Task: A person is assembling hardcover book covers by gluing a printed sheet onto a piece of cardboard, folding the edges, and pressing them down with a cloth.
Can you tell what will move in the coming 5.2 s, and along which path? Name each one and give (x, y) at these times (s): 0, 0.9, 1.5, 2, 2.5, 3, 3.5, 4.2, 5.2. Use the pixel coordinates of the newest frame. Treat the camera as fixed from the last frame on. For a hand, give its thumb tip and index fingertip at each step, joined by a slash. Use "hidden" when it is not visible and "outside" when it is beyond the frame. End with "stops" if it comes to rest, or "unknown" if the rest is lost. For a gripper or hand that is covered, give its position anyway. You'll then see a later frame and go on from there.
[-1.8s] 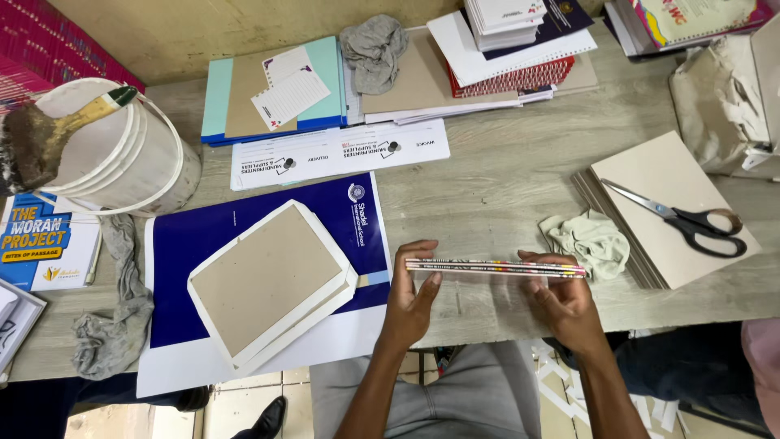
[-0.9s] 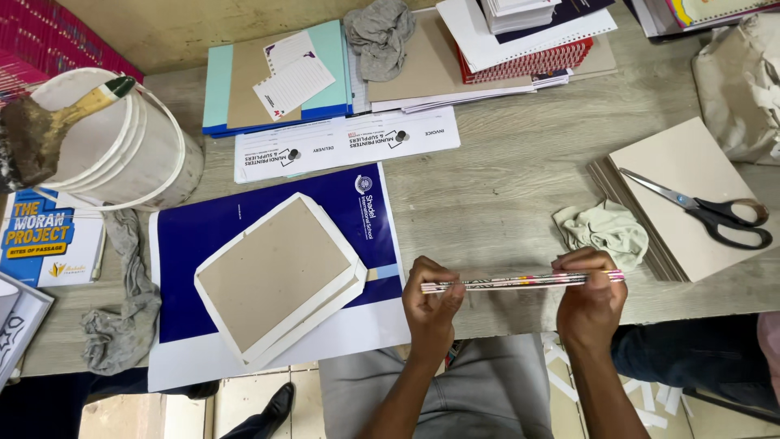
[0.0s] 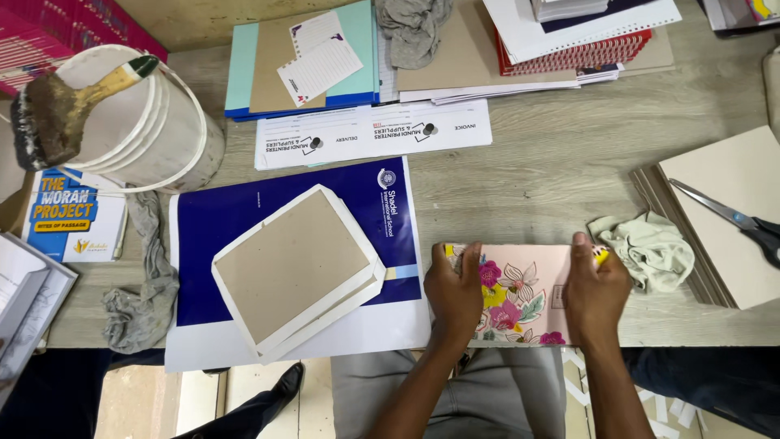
stack of pink floral book covers: (523, 294) (519, 287) (517, 294) (575, 288) (553, 296) (545, 316) (528, 310) (492, 287) (546, 296)
left hand: (474, 244)/(461, 250) (519, 263)/(493, 228) (456, 269)/(438, 253) (473, 284)/(490, 267) (480, 297)/(478, 287) (511, 340)/(490, 313) (464, 287)/(479, 301) (393, 240)/(415, 244) (474, 287)/(481, 278)
right hand: (582, 244)/(577, 275) (570, 227)/(570, 274) (566, 282)/(589, 266) (627, 302)/(627, 294) (593, 299)/(601, 290) (628, 323)/(597, 302) (590, 305)/(587, 344) (551, 339)/(544, 321) (616, 313)/(596, 295)

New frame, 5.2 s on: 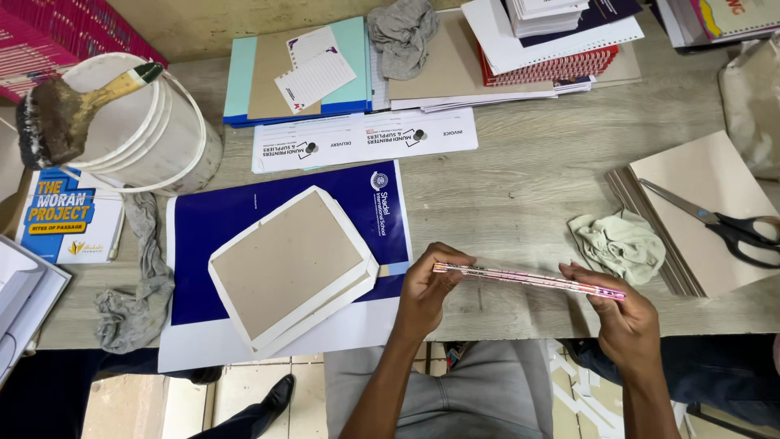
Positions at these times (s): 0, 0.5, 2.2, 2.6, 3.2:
stack of pink floral book covers: (529, 280) (521, 192) (458, 170) stops
wide glue brush with wooden handle: (80, 109) (80, 109) (12, 106) outside (24, 122)
left hand: (462, 270)/(468, 262) (457, 139)/(451, 141) (244, 309)/(221, 292) (238, 320)/(222, 295) (242, 324)/(224, 297)
right hand: (592, 293)/(575, 279) (587, 161)/(582, 177) (106, 83)/(94, 68) (53, 14)/(75, 42) (25, 93)/(36, 82)

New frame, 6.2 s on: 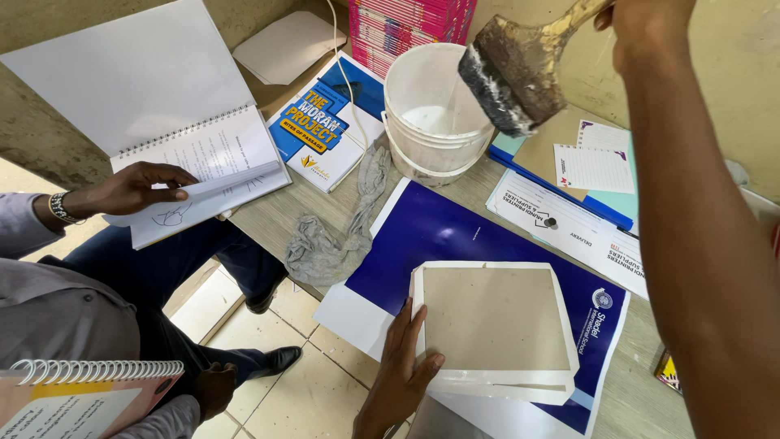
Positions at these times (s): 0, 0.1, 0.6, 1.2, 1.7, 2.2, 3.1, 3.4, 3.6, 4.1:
wide glue brush with wooden handle: (539, 59) (526, 68) (579, 92) (652, 256) (671, 348) (628, 327) (647, 386) (620, 301) (630, 333) (675, 347)
left hand: (441, 355)/(425, 307) (442, 354)/(426, 307) (441, 355)/(425, 308) (459, 332)/(436, 288) (509, 302)/(491, 271) (526, 322)/(492, 274) (522, 320)/(494, 272) (522, 321)/(496, 272) (523, 320)/(495, 272) (557, 391)/(527, 324)
right hand: outside outside (658, 18)/(667, 16) outside/(760, 201) outside (605, 332)/(628, 348) (621, 379)/(648, 413) (603, 298)/(616, 311) (615, 329)/(626, 343) (649, 354)/(647, 348)

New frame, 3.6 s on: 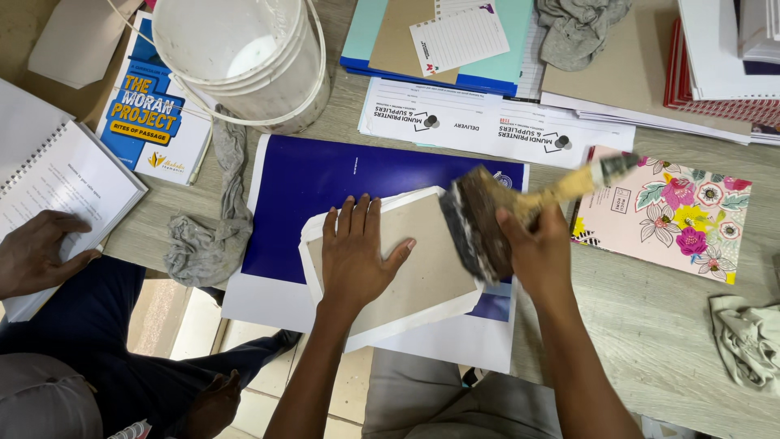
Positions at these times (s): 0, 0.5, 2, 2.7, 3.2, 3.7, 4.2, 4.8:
wide glue brush with wooden handle: (518, 210) (550, 211) (290, 300) (312, 360) (359, 374) (588, 252) (366, 366) (346, 390)
left hand: (410, 239)/(375, 199) (456, 297)/(406, 244) (458, 312)/(417, 254) (456, 310)/(415, 259) (452, 294)/(433, 260) (404, 308)/(405, 253) (390, 274)/(410, 236) (389, 274)/(408, 237)
right hand: (501, 212)/(519, 222) (526, 229)/(529, 222) (300, 288)/(286, 304) (306, 338)/(297, 356) (338, 351)/(311, 341) (603, 280)/(617, 257) (381, 361)/(355, 350) (356, 384)/(334, 374)

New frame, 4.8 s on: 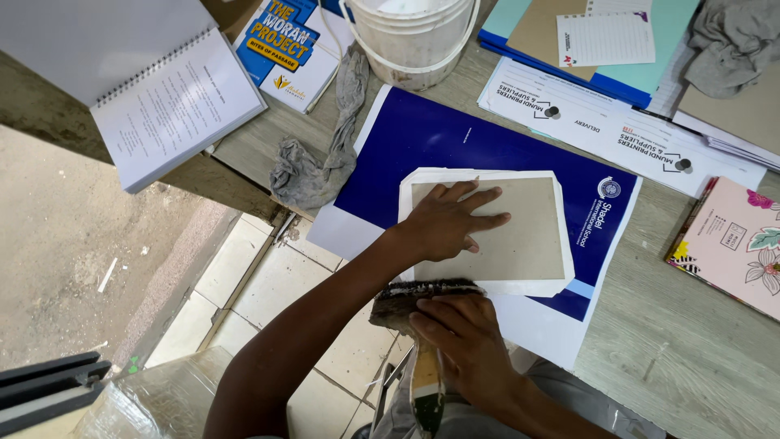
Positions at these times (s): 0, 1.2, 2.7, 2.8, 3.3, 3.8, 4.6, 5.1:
wide glue brush with wooden handle: (427, 335) (457, 332) (627, 213) (618, 175) (592, 371) (603, 355) (478, 346) (669, 233)
right hand: (435, 334)/(420, 316) (473, 352)/(447, 320) (618, 211)/(627, 227) (618, 177)/(624, 193) (580, 371)/(608, 411) (591, 356)/(588, 327) (478, 349)/(469, 334) (636, 235)/(651, 254)

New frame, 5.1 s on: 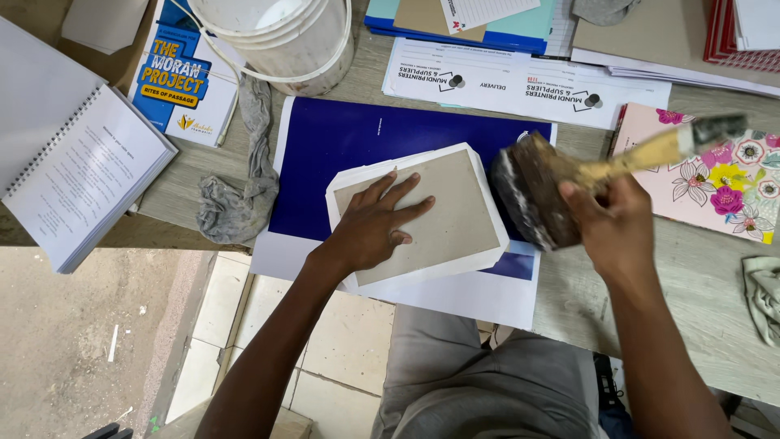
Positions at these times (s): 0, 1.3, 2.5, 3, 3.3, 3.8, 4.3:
wide glue brush with wooden handle: (583, 179) outside outside stops
cardboard cover with white paper flaps: (418, 218) (418, 218) (418, 218) (423, 220) (532, 286) (639, 339) (639, 304)
left hand: (412, 237)/(432, 204) (394, 242)/(433, 204) (441, 282)/(441, 231) (454, 284)/(438, 231) (522, 263)/(521, 202) (628, 288)/(639, 286) (627, 251)/(638, 229)
right hand: (552, 189)/(570, 204) outside (515, 236)/(509, 226) (496, 235)/(500, 224) (599, 323)/(598, 308) (710, 366)/(762, 332) (686, 306)/(712, 275)

